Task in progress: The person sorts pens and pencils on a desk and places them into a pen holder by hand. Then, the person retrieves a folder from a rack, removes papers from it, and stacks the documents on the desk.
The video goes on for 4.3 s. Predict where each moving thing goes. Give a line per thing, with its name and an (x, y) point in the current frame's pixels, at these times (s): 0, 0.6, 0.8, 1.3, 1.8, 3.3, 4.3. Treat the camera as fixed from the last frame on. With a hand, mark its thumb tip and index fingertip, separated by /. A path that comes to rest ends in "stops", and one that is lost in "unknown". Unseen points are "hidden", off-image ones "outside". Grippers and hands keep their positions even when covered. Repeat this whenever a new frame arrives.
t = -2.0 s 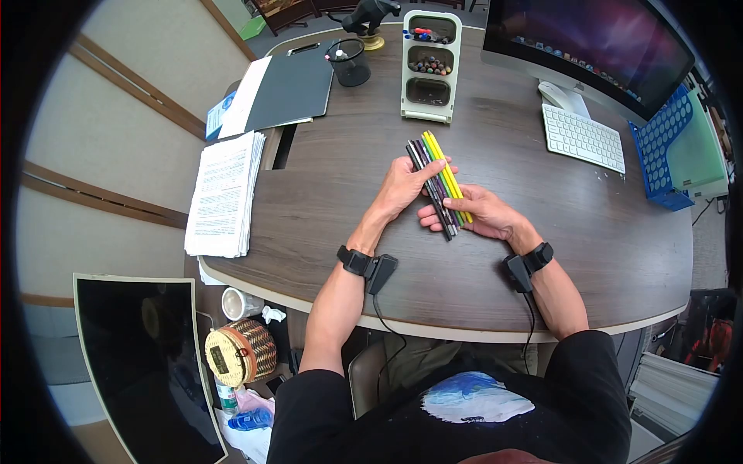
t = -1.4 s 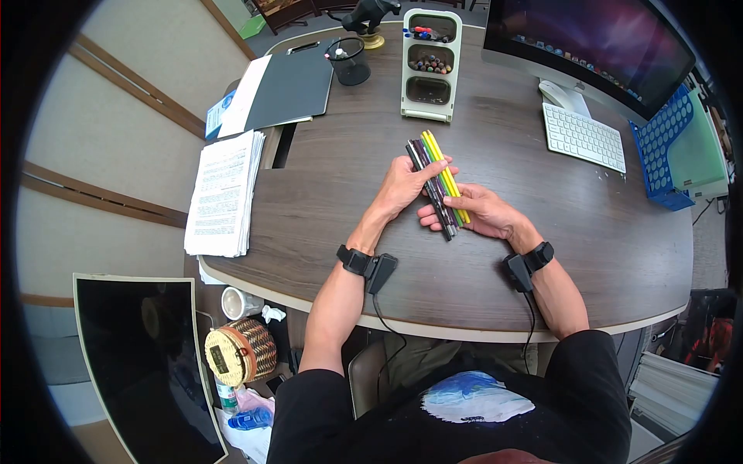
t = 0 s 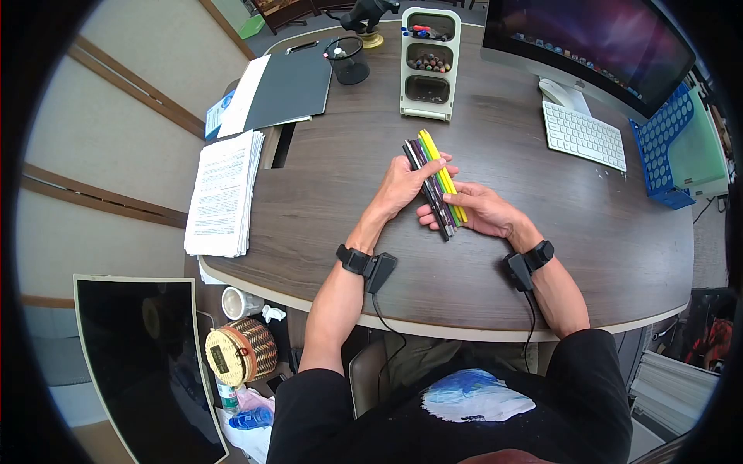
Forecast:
bunch of yellow and dark colored pencils: (435, 184) (438, 184) (440, 185) (447, 194) (462, 181) (471, 168) (473, 168)
left hand: (442, 159)/(448, 157) (446, 159)/(446, 162) (445, 160)/(444, 163) (447, 169)/(446, 171) (430, 146)/(428, 146) (432, 101)/(401, 93) (437, 73)/(418, 64)
right hand: (446, 193)/(426, 195) (448, 195)/(427, 194) (449, 197)/(427, 196) (448, 195)/(436, 203) (452, 174)/(436, 183) (464, 154)/(446, 160) (462, 154)/(450, 159)

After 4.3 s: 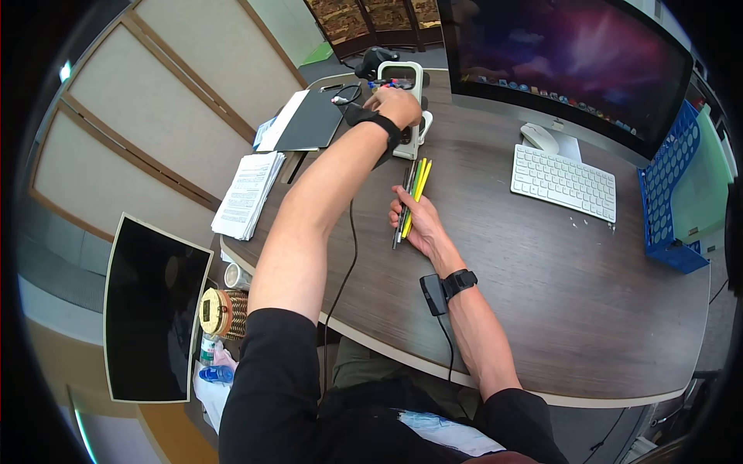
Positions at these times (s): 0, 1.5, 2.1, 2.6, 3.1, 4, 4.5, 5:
bunch of natural wood pencils: hidden (390, 111) (414, 184) (412, 201) (412, 200) (412, 197) (413, 205) (414, 209)
bunch of red, blue and black gel pens: (392, 84) (392, 84) (392, 84) (392, 84) (387, 87) (376, 95) (398, 178) (395, 192)
left hand: (402, 119)/(393, 111) (376, 123)/(367, 122) (392, 208)/(387, 192) (386, 238)/(384, 199) (395, 99)/(386, 76) (356, 114)/(348, 108) (396, 203)/(390, 202) (398, 216)/(382, 203)
right hand: (399, 187)/(393, 192) (405, 183)/(396, 191) (417, 175)/(401, 177) (400, 188)/(397, 188) (394, 191)/(397, 191) (402, 183)/(398, 187) stops

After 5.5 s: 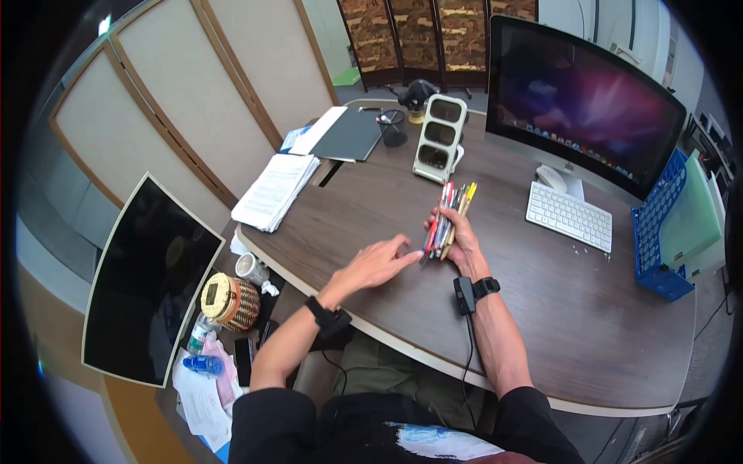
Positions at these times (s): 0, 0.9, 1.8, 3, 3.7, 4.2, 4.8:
bunch of yellow and dark colored pencils: (450, 220) (482, 274) (467, 280) hidden (457, 318) stops
bunch of natural wood pencils: (454, 220) (478, 271) (457, 282) hidden hidden hidden (451, 325)
bunch of red, blue and black gel pens: (440, 220) (469, 284) (452, 291) hidden (442, 341) stops
brown padded office chair: (395, 371) (395, 371) (395, 371) (395, 371) (395, 371) (395, 371) (406, 406)
left hand: (420, 255)/(406, 245) (396, 261)/(395, 259) (399, 264)/(400, 260) (390, 265)/(392, 264) (339, 321)/(343, 321) (338, 344)/(338, 327) (343, 353)/(333, 334)
right hand: (440, 206)/(439, 206) (468, 281)/(475, 273) (457, 295)/(476, 265) (463, 319)/(488, 280) (470, 330)/(479, 298) (515, 355)/(530, 329) (482, 439)/(507, 433)

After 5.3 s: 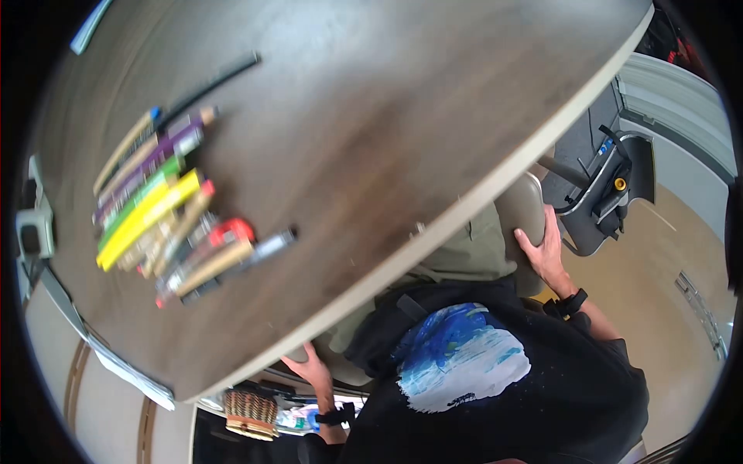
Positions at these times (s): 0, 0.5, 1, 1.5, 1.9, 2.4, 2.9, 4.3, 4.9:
brown padded office chair: (430, 284) (438, 302) (412, 256) (438, 251) (463, 258) (403, 272) (415, 267) (415, 238) (415, 240)
left hand: (304, 339)/(276, 344) (321, 344)/(307, 342) (295, 317)/(267, 320) (293, 312)/(271, 311) unknown
right hand: (516, 233)/(532, 205) (510, 227)/(525, 200) (490, 187)/(504, 163) (500, 199)/(510, 187) (509, 201)/(516, 192) (487, 186)/(502, 164) (493, 175)/(510, 148) (531, 316)/(532, 300) (500, 280)/(501, 265)

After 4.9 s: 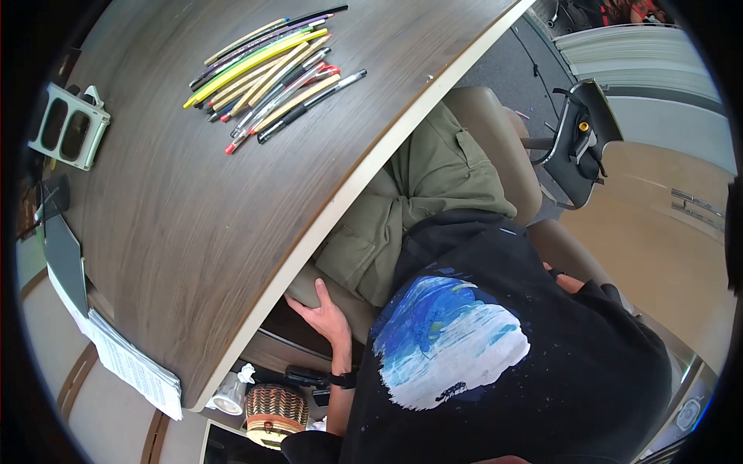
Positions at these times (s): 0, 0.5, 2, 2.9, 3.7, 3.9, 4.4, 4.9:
bunch of yellow and dark colored pencils: (260, 66) (260, 66) (260, 66) (260, 66) (260, 66) (260, 66) (260, 66) (211, 53)
bunch of natural wood pencils: (264, 81) (264, 81) (264, 81) (264, 81) (264, 81) (264, 81) (264, 81) (225, 65)
bunch of red, blue and black gel pens: (293, 106) (293, 106) (293, 106) (293, 106) (293, 106) (293, 106) (293, 106) (230, 110)
brown padded office chair: (416, 223) (418, 220) (394, 236) (395, 245) (417, 330) stops
left hand: (316, 281)/(286, 284) (310, 285)/(279, 288) (299, 293)/(273, 299) (246, 334)/(244, 315) (203, 396)/(198, 363) (206, 395)/(211, 368) (224, 413)/(250, 426) unknown
right hand: (507, 267)/(506, 252) (534, 294)/(533, 283) (511, 194)/(507, 183) (557, 75)/(544, 67) unknown

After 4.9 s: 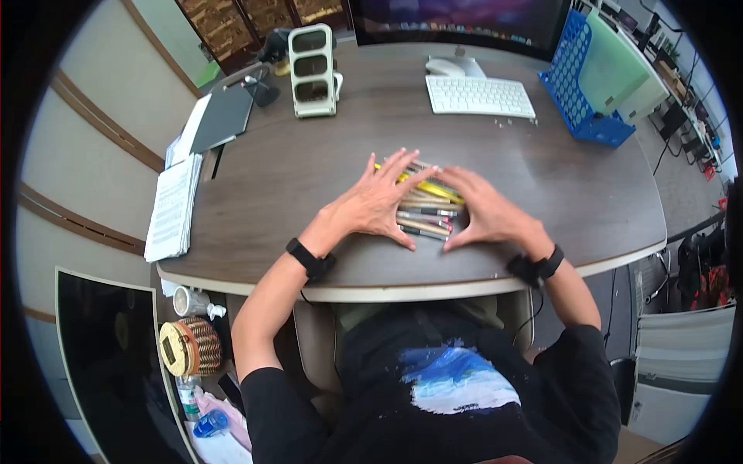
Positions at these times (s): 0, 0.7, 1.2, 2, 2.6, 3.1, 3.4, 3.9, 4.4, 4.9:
bunch of yellow and dark colored pencils: (426, 194) (415, 171) stops
bunch of natural wood pencils: (425, 204) (415, 175) (418, 179) (412, 168) (408, 169) (416, 175) (412, 174) (411, 174) (414, 178) (410, 185)
bunch of red, blue and black gel pens: (426, 223) (418, 192) (417, 195) (419, 190) (413, 203) (423, 204) (424, 204) (417, 207) stops
left hand: (410, 241)/(432, 166) (407, 207)/(401, 153) (409, 207)/(405, 159) (409, 210)/(404, 156) (406, 187)/(399, 152) (408, 222)/(420, 164) (394, 222)/(399, 199) (389, 183)/(390, 166) (408, 166)/(402, 155) (398, 174)/(394, 161)
right hand: (447, 246)/(440, 171) (430, 205)/(419, 147) (425, 202)/(415, 156) (427, 173)/(425, 152) (432, 161)/(430, 150) (432, 168)/(432, 158) (435, 162)/(434, 150) (440, 154)/(436, 149) stops

